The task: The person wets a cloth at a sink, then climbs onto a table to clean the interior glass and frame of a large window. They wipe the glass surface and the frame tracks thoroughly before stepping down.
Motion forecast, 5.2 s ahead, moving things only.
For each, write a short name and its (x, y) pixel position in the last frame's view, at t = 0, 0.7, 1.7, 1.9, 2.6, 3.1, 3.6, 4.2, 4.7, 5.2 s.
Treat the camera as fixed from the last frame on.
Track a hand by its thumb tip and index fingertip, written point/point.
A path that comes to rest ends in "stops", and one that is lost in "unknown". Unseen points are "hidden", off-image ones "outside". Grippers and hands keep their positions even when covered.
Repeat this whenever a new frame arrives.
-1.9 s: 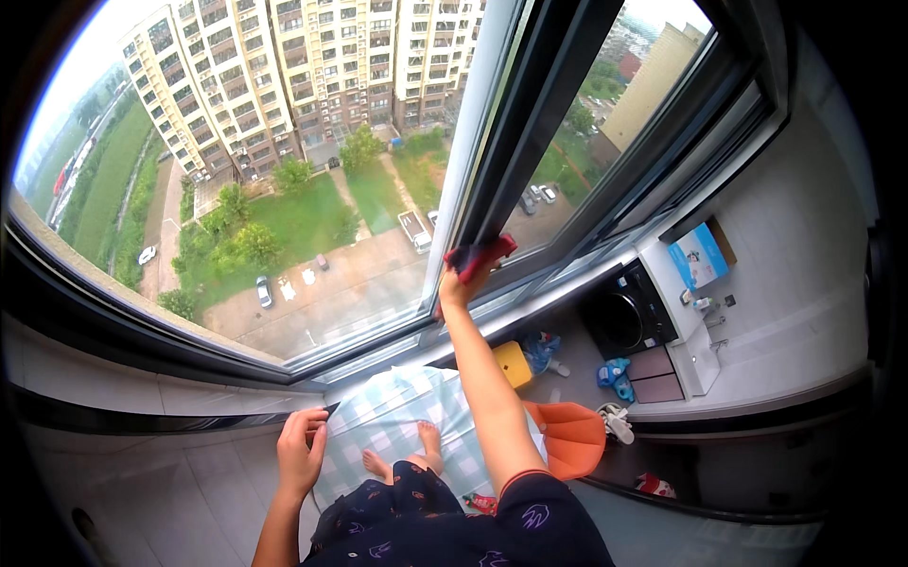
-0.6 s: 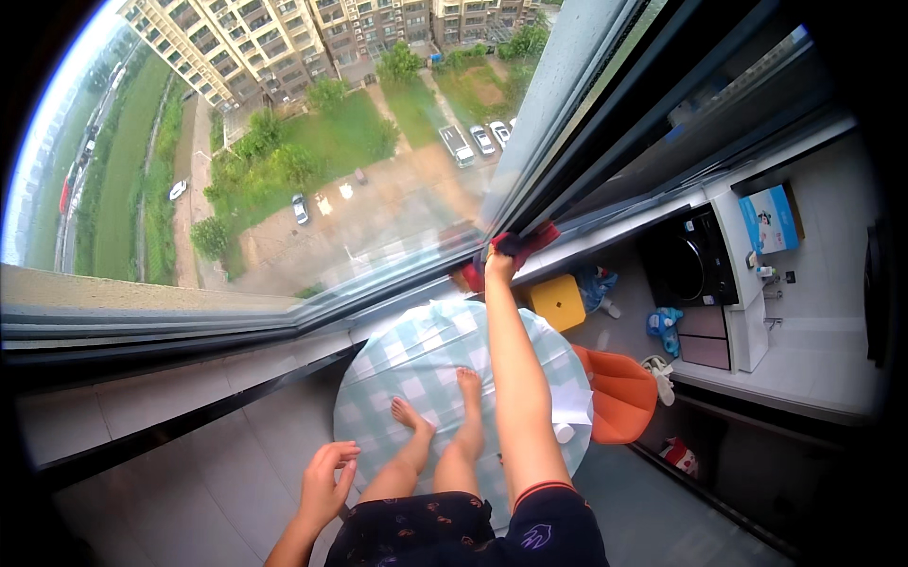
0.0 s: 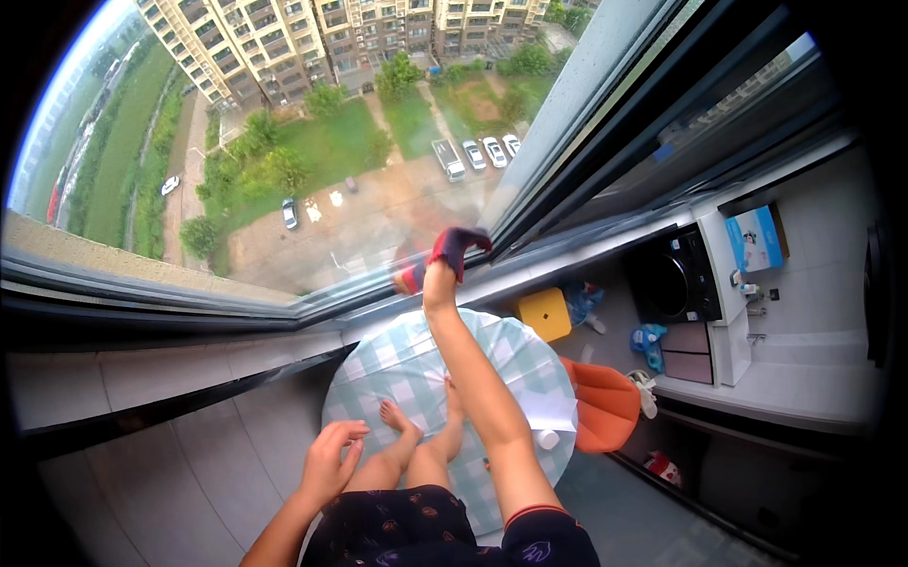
red and dark plaid cloth: (458, 245) (526, 222) (460, 246) (466, 182) (404, 246) (216, 252) (333, 270) (118, 208) (306, 278) (343, 277)
left hand: (358, 441)/(365, 431) (342, 427)/(341, 409) (264, 315)/(235, 328) (267, 310)/(236, 322) (271, 316)/(240, 320) (305, 349)/(278, 342) (357, 342)/(336, 333) (369, 346)/(351, 334) (376, 364)/(358, 348) (372, 365)/(355, 351)
right hand: (421, 250)/(433, 239) (480, 219)/(515, 204) (449, 249)/(456, 228) (444, 188)/(453, 163) (402, 261)/(367, 263) (156, 275)/(119, 282) (329, 276)/(312, 280) unknown

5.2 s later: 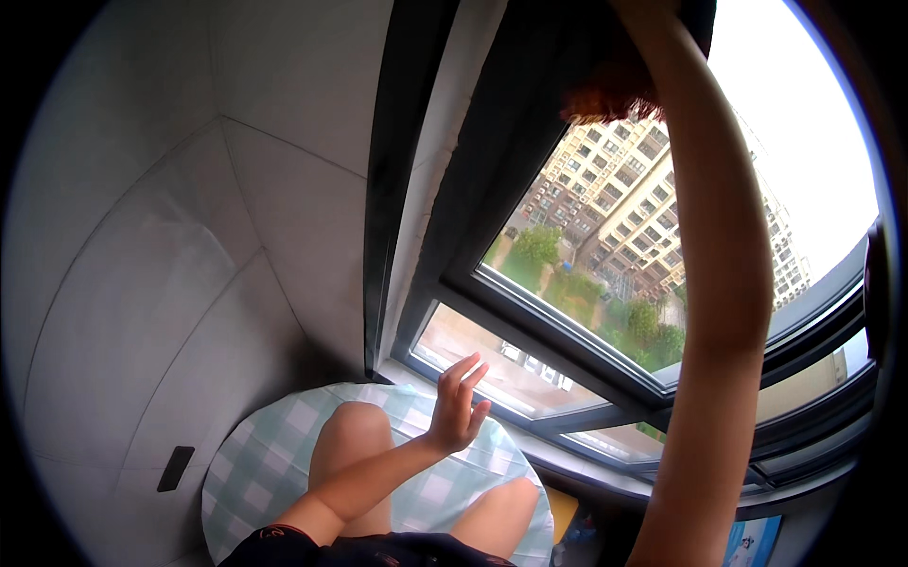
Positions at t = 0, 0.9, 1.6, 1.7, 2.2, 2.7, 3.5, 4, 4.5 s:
red and dark plaid cloth: (534, 296) (571, 361) (472, 296) (483, 301) (503, 320) (608, 376) (607, 390) (524, 357) (424, 312)
left hand: (494, 407)/(491, 372) (479, 417)/(472, 379) (484, 409)/(476, 375) (484, 413)/(477, 379) (494, 411)/(490, 379) (498, 418)/(497, 386) (498, 427)/(497, 395) (501, 432)/(501, 398) (468, 413)/(463, 376)

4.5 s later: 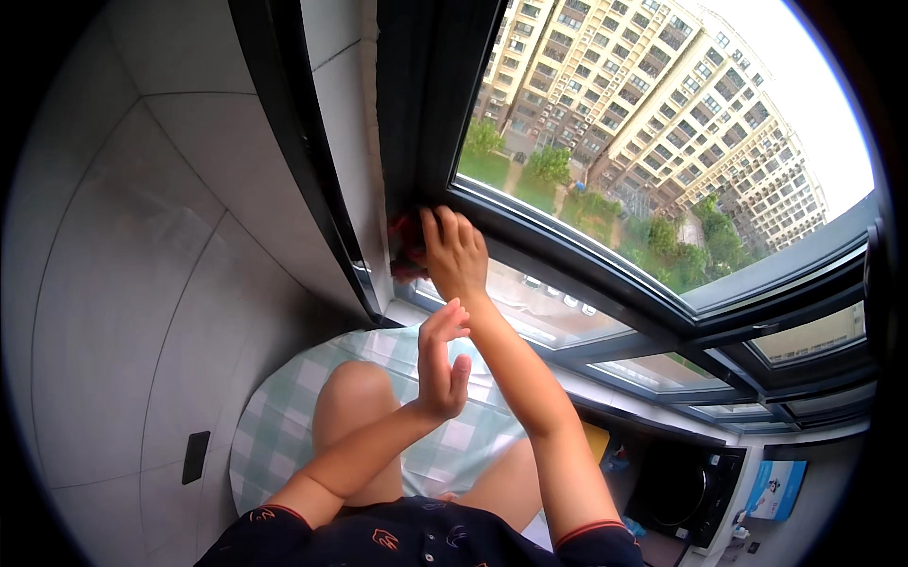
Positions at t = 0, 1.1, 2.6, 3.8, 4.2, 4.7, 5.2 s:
red and dark plaid cloth: (411, 244) (457, 281) (461, 216) (439, 217) (434, 216) (475, 216) (494, 221)
dark-framed sliding window sash: (660, 128) (660, 128) (702, 102) (713, 103) (715, 121) (771, 37) (808, 82)
left hand: (466, 360)/(458, 314) (459, 265)/(442, 237) (457, 169)/(442, 126) (455, 173)/(437, 129) (457, 182)/(404, 120) (494, 191)/(441, 117) (505, 173)/(464, 112)
right hand: (437, 241)/(432, 213) (734, 283)/(739, 265) (850, 265)/(853, 265) (843, 251)/(845, 256) (846, 263)/(849, 262) (641, 124)/(641, 91) (506, 33)/(503, 17)

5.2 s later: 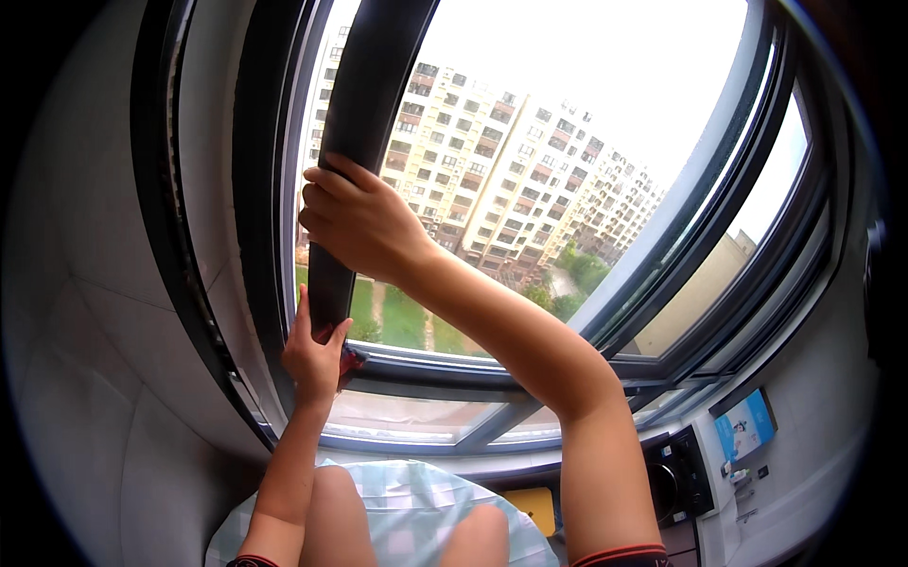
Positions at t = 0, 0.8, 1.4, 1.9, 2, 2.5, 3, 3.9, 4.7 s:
red and dark plaid cloth: (345, 363) (381, 440) (424, 439) (418, 443) (433, 437) (484, 358) (297, 328) (401, 353) (400, 349)
dark-framed sliding window sash: (546, 163) (702, 263) (672, 293) (590, 328) stops
left hand: (344, 324)/(303, 286) (389, 420)/(377, 416) (432, 420)/(424, 417) (455, 435)/(457, 425) (454, 439)/(457, 422) (308, 380)/(270, 368) (314, 375)/(272, 366) (315, 376)/(271, 369) (323, 374)/(271, 369)
right hand: (316, 229)/(313, 217) (609, 287)/(605, 274) (589, 293)/(590, 271) (455, 446)/(429, 437) (469, 437)/(445, 426) (478, 367)/(486, 365) (298, 353)/(299, 346) (409, 361)/(409, 346) (307, 361)/(299, 361)

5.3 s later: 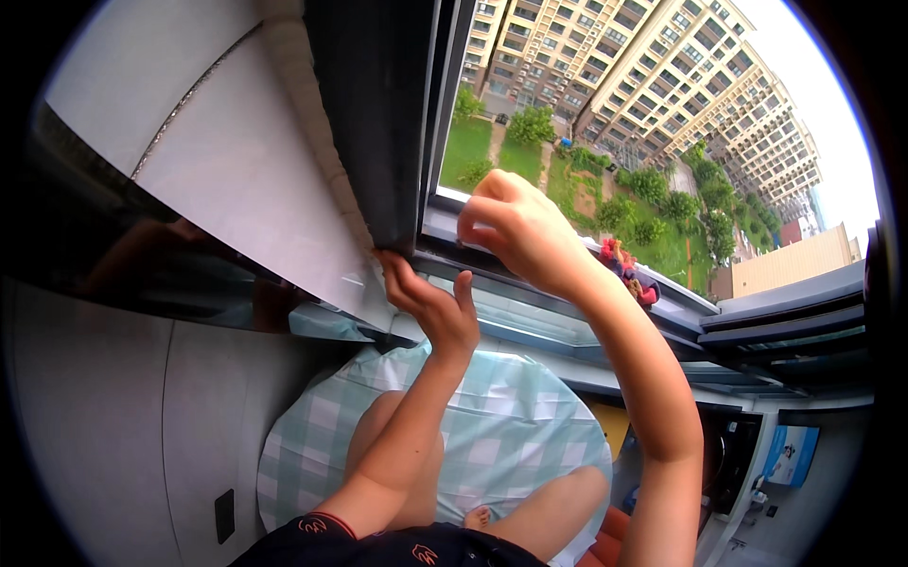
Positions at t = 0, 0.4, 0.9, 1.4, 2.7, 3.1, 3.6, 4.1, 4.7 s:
red and dark plaid cloth: (624, 272) (624, 272) (637, 291) (669, 316) (635, 308) (566, 276) (591, 289) (459, 255) (434, 226)
left hand: (473, 273)/(390, 254) (471, 274)/(392, 253) (472, 273)/(392, 251) (466, 273)/(385, 252) (468, 275)/(388, 251) (463, 276)/(384, 256) (277, 480)/(87, 421) unknown
right hand: (476, 235)/(478, 233) (634, 204)/(647, 161) (650, 301)/(652, 284) (663, 341)/(670, 323) (638, 317)/(627, 308) (560, 290)/(550, 281) (578, 309)/(574, 305) (452, 286)/(446, 273) (437, 266)/(431, 243)

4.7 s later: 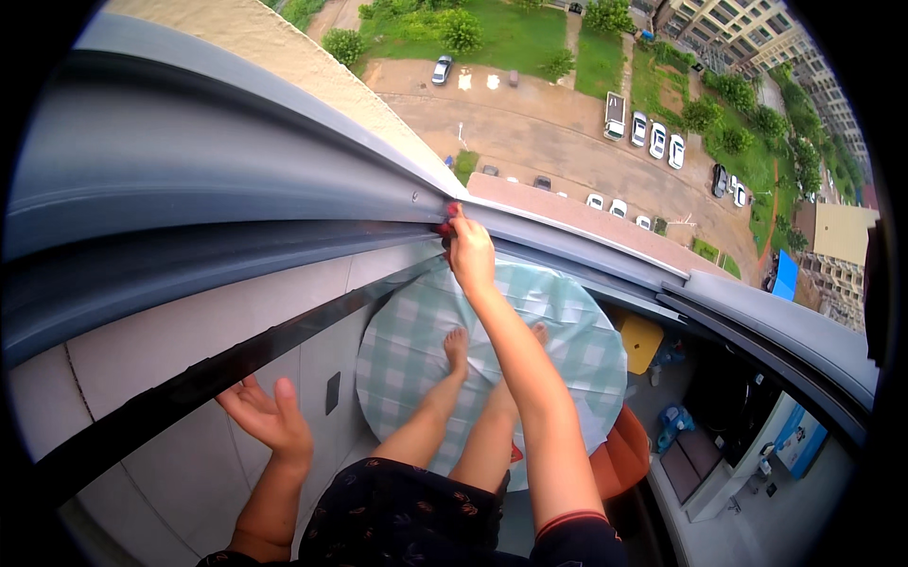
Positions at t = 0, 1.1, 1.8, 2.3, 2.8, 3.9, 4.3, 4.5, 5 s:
red and dark plaid cloth: (450, 223) (444, 233) (456, 227) (634, 289) (576, 271) (632, 286) (561, 268) (639, 294) (440, 254)
left hand: (282, 382)/(219, 353) (263, 374)/(220, 355) (262, 375)/(222, 355) (258, 367)/(235, 355) stops
right hand: (459, 237)/(454, 224) (447, 244)/(449, 241) (448, 245)/(448, 242) (624, 292)/(624, 292) (576, 280)/(575, 277) (626, 291)/(631, 290) (570, 285)/(567, 273) (639, 307)/(638, 297) (452, 246)/(453, 235)

